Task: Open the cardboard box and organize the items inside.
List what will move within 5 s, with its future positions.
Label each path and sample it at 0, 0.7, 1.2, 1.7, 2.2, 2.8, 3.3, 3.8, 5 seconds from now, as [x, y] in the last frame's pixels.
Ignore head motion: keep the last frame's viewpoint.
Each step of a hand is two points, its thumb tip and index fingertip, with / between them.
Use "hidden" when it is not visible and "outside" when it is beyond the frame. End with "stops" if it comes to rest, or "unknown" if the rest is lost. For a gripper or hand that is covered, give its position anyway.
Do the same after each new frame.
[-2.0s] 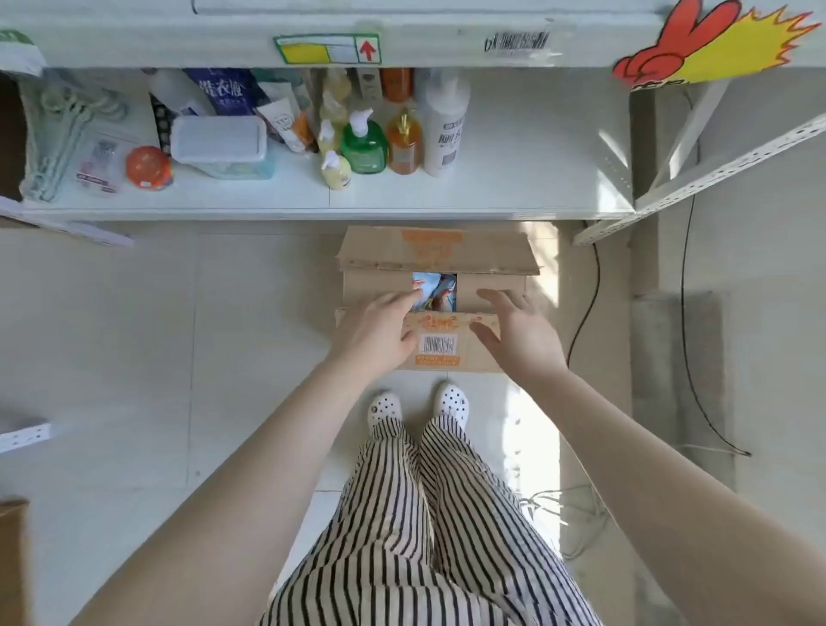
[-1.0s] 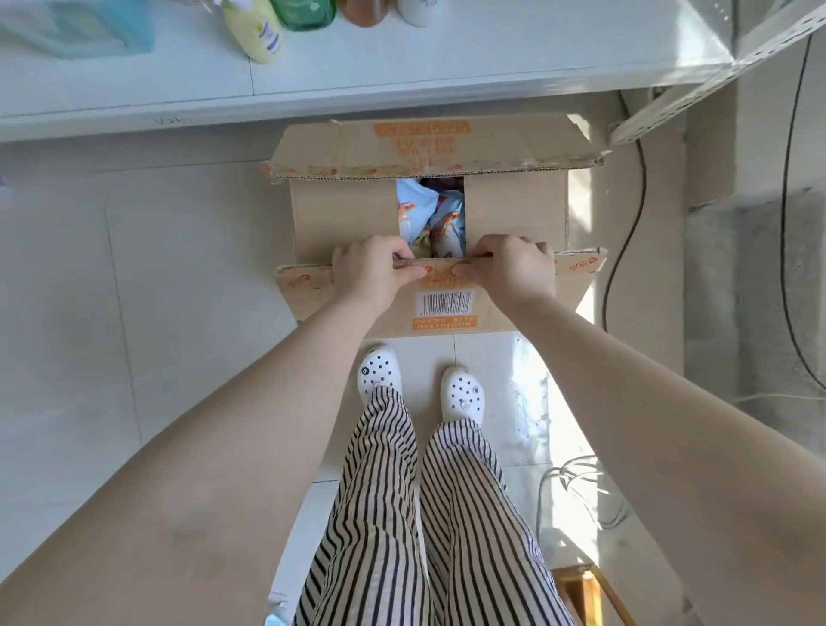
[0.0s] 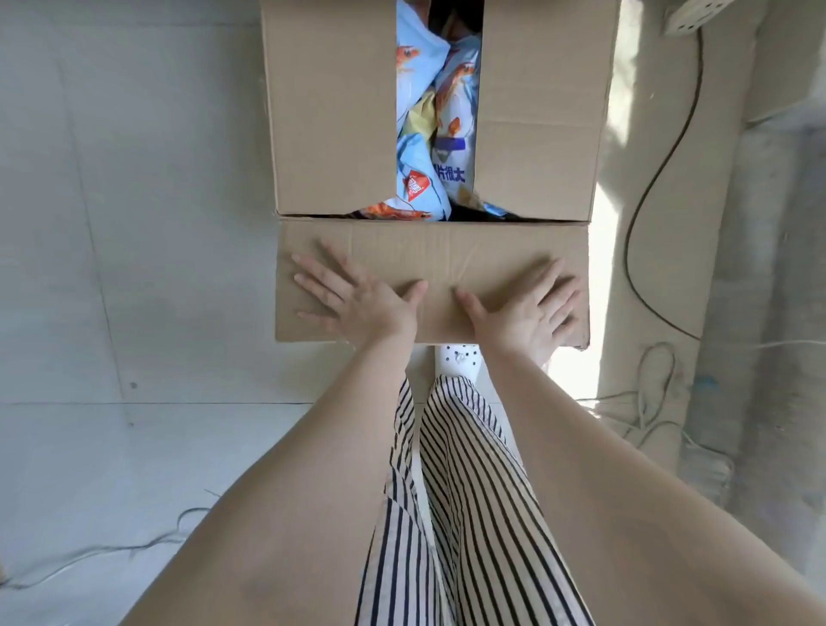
cardboard box: [436, 123] [435, 115] [436, 103] [436, 100] [437, 101] [439, 162] [437, 204] [430, 224] [438, 200]
left hand: [425, 282]/[318, 246] [418, 208]/[326, 236] [416, 215]/[333, 250] [399, 195]/[352, 236] [407, 215]/[395, 225] [406, 274]/[401, 273] [402, 306]/[393, 309] [324, 123]/[231, 113] outside
right hand: [460, 288]/[569, 264] [452, 199]/[540, 241] [465, 216]/[527, 244] [463, 216]/[503, 237] [449, 220]/[477, 225] [447, 272]/[460, 275] [452, 302]/[476, 309] [558, 109]/[639, 115] outside

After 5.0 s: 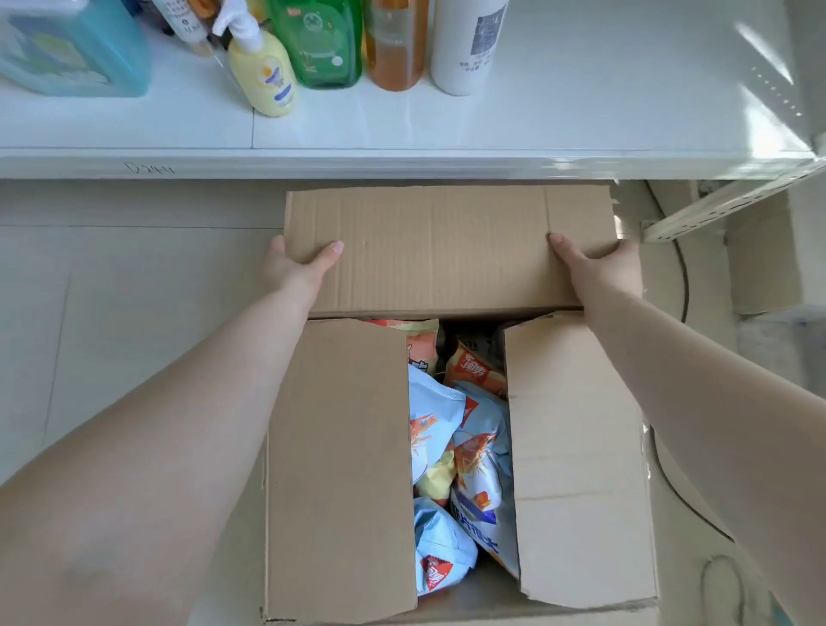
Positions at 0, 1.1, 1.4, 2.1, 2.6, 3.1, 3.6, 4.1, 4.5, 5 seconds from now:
cardboard box: [458, 432] [456, 422] [457, 420] [454, 369] [452, 377] [441, 379] [388, 421] [373, 388] [396, 363] [403, 370]
left hand: [338, 239]/[283, 233] [409, 279]/[301, 245] [407, 278]/[312, 256] [403, 218]/[300, 201] [417, 285]/[297, 257] [388, 402]/[263, 393] [129, 431]/[82, 498] [244, 432]/[166, 415] [273, 436]/[272, 414] [268, 436]/[271, 414]
right hand: [558, 229]/[598, 243] [526, 275]/[629, 270] [526, 272]/[622, 269] [520, 215]/[611, 215] [483, 258]/[550, 232] [368, 324]/[390, 335] [215, 344]/[251, 358] [209, 366]/[272, 365] [270, 363]/[276, 384] [247, 369]/[271, 383]

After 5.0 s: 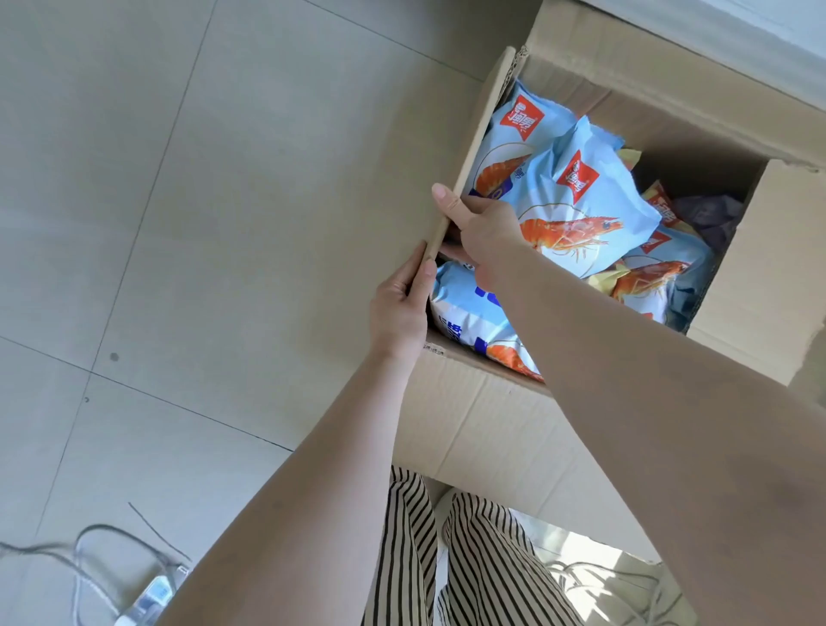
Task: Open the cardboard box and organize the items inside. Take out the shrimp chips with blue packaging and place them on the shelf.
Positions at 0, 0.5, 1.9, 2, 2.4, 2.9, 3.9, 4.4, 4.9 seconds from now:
cardboard box: [600, 252] [629, 268] [669, 305] [660, 294] [654, 279] [634, 272] [609, 302] stops
blue shrimp chip bag: [658, 275] [658, 275] [658, 275] [658, 275] [658, 275] [658, 275] [681, 314] [750, 290] [644, 271]
left hand: [428, 264]/[426, 245] [423, 254]/[417, 249] outside/[770, 315] [820, 386]/[772, 351] [818, 384]/[798, 363] [811, 400]/[792, 365] [595, 306]/[581, 273] [745, 312]/[726, 283] [645, 287]/[627, 259]
right hand: [434, 187]/[435, 216] [476, 214]/[462, 224] outside/[782, 444] [806, 426]/[755, 438] [782, 415]/[737, 440] outside/[783, 504] [680, 329]/[719, 340] [815, 313]/[756, 298] [768, 227]/[735, 234]

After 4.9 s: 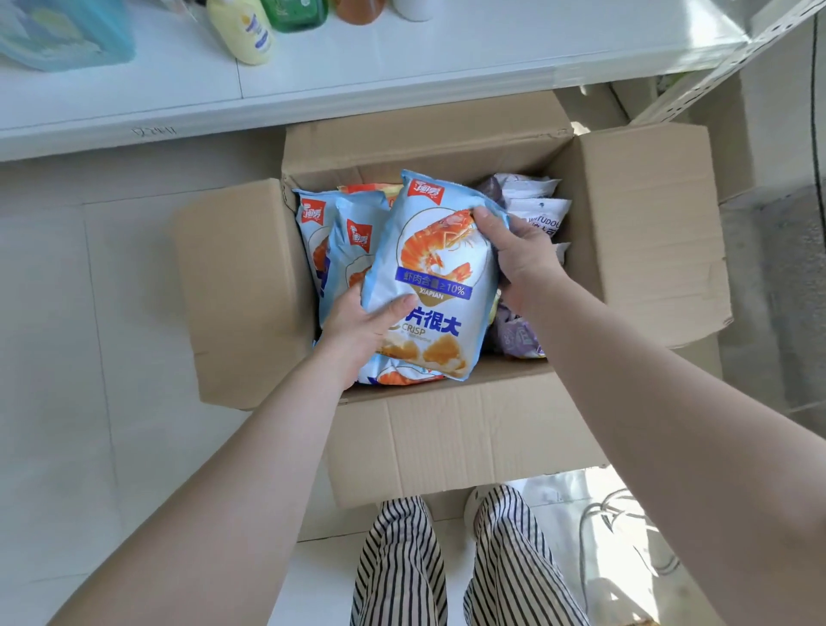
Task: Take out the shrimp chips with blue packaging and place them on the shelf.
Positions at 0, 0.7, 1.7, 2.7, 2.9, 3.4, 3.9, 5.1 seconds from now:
blue shrimp chip bag: [435, 274] [480, 267] outside hidden hidden hidden hidden hidden
blue shrimp chip bag: [352, 258] [378, 270] outside hidden hidden hidden hidden hidden
left hand: [417, 295]/[406, 280] [378, 293]/[318, 250] outside unknown
right hand: [470, 214]/[466, 223] [484, 299]/[486, 284] [761, 82]/[708, 5] unknown

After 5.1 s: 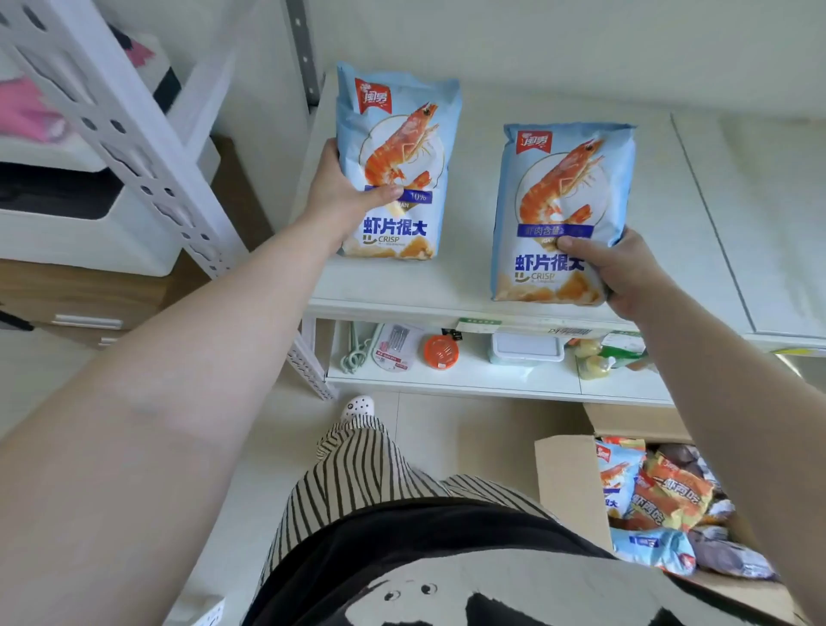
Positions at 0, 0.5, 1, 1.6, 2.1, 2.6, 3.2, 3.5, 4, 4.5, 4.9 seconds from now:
blue shrimp chip bag: [560, 214] [537, 194] [449, 201] [447, 199] [428, 158] [394, 94] [395, 47] [394, 38] [402, 31] stops
blue shrimp chip bag: [394, 165] [416, 132] [443, 84] [454, 83] [427, 49] [406, 1] outside outside outside outside outside
left hand: [403, 192]/[364, 150] [408, 96]/[383, 95] [424, 31]/[414, 77] [431, 143]/[413, 34] [417, 93]/[408, 30] [408, 41]/outside outside [405, 6]/outside [402, 7]/outside [404, 5]/outside [412, 4]/outside
right hand: [553, 248]/[564, 227] [528, 228]/[537, 210] [449, 239]/[467, 207] [443, 247]/[477, 194] [423, 203]/[447, 156] [386, 135]/[415, 88] [388, 83]/[422, 40] [389, 73]/[424, 31] [392, 99]/[434, 41] [390, 89]/[428, 51] [393, 86]/[433, 52]

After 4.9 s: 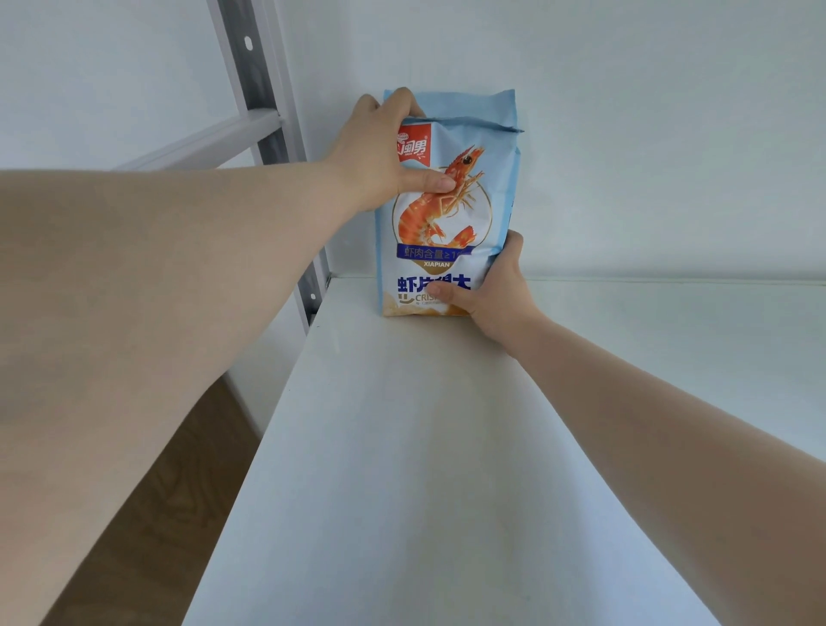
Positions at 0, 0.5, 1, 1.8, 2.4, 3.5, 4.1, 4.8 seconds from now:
blue shrimp chip bag: [447, 219] [442, 217] [443, 246] [443, 246] hidden hidden hidden hidden
blue shrimp chip bag: [458, 108] [459, 102] [466, 15] hidden hidden hidden hidden hidden
left hand: [455, 181]/[421, 122] [453, 170]/[403, 62] [475, 428]/[452, 292] unknown
right hand: [428, 288]/[485, 239] [440, 289]/[513, 232] [596, 470]/[623, 356] unknown

